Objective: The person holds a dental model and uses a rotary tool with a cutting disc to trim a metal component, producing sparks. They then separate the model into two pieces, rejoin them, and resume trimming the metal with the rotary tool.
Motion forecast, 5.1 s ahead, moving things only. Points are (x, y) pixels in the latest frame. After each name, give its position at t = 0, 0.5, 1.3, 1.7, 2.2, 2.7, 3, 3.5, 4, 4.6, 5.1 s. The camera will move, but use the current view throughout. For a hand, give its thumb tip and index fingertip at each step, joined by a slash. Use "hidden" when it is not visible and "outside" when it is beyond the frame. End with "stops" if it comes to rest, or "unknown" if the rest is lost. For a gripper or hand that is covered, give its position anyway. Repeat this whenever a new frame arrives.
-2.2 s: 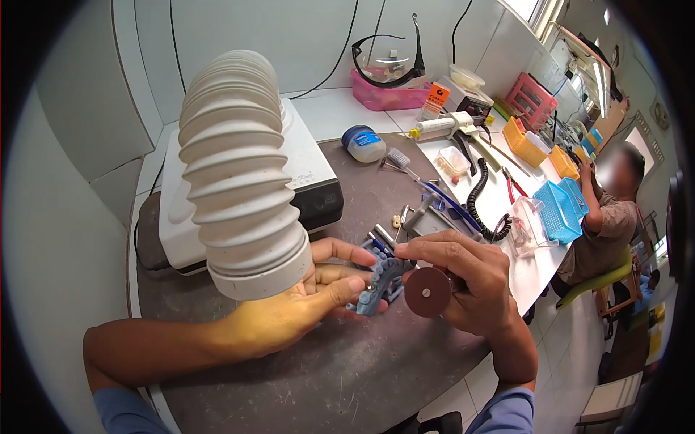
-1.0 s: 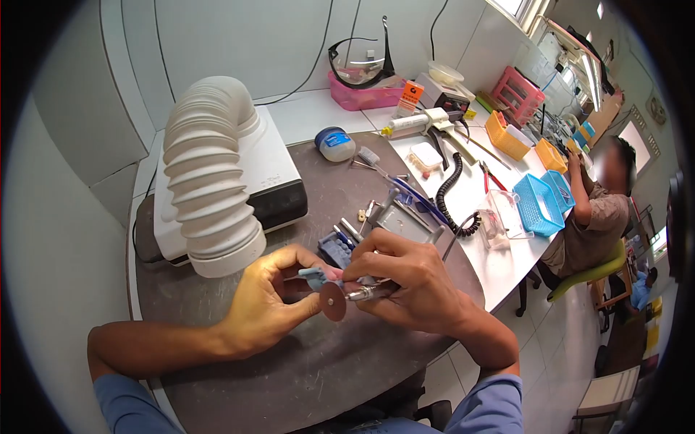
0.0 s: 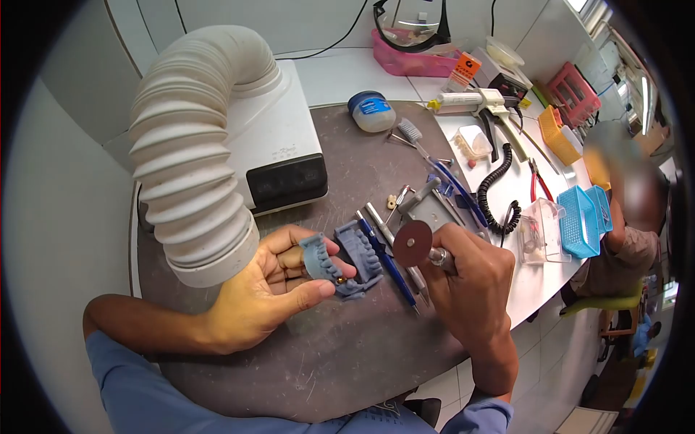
rotary handpiece with cutting disc: (435, 256) (417, 284) (390, 239) (384, 257) (377, 262) stops
blue dental model with metal component: (320, 261) (326, 238) (330, 244) (321, 255) (315, 255) stops
left hand: (330, 288)/(329, 249) (325, 270)/(331, 232) (312, 255)/(329, 237) (314, 265)/(329, 240) (312, 266)/(327, 243) (318, 265)/(332, 243) (312, 266)/(326, 247) (314, 268)/(330, 243) (315, 270)/(333, 244) (311, 257)/(332, 241) (314, 270)/(330, 244)
right hand: (422, 257)/(433, 246) (398, 293)/(428, 279) (341, 262)/(394, 244) (358, 267)/(394, 250) (365, 272)/(390, 256) stops

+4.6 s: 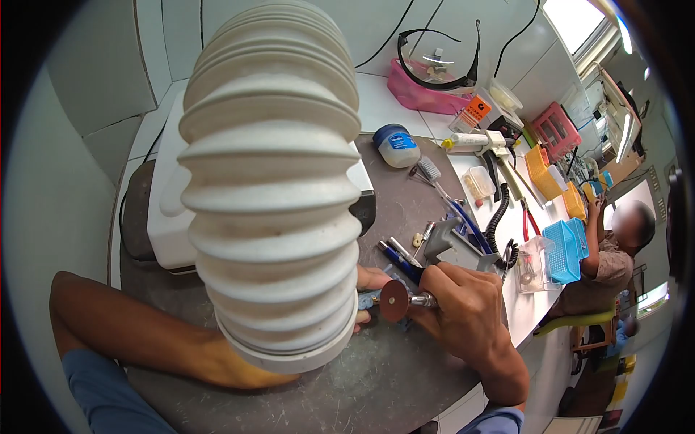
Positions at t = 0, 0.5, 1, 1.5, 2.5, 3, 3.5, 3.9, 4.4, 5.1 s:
left hand: (362, 302)/(379, 283) (369, 316)/(380, 288) (367, 317)/(379, 286) (367, 317)/(377, 288) (361, 320)/(371, 289) (349, 318)/(360, 290) (345, 318)/(356, 290) (346, 319)/(357, 292) (343, 320)/(353, 296) (352, 317)/(365, 287)

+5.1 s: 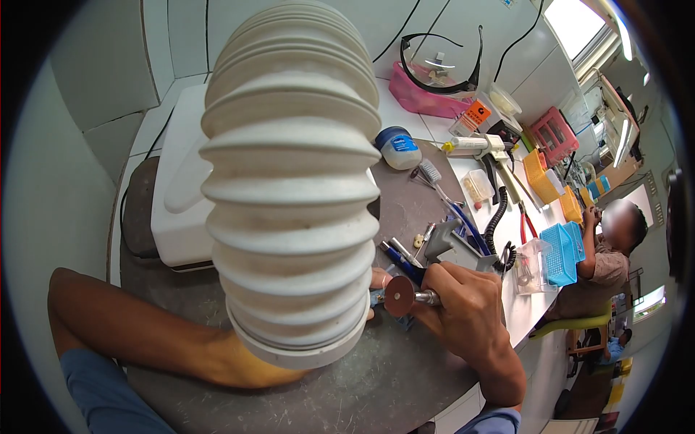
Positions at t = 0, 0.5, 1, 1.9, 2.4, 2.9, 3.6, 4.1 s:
rotary handpiece with cutting disc: (425, 296) (425, 297) (424, 299) (423, 299) (427, 297) (423, 300) (442, 296) (516, 199)
blue dental model with metal component: (377, 297) (377, 299) (376, 299) (377, 299) (378, 297) (377, 298) (381, 290) (361, 296)
left hand: (355, 316)/(368, 286) (361, 318)/(373, 288) (347, 323)/(358, 295) (351, 321)/(360, 296) (370, 316)/(381, 284) (372, 318)/(379, 286) (376, 307)/(374, 272) (371, 308)/(367, 282)
right hand: (405, 308)/(434, 295) (408, 307)/(434, 295) (409, 309)/(435, 295) (408, 309)/(433, 296) (410, 303)/(437, 295) (409, 308)/(433, 295) (402, 306)/(444, 292) (495, 208)/(516, 223)

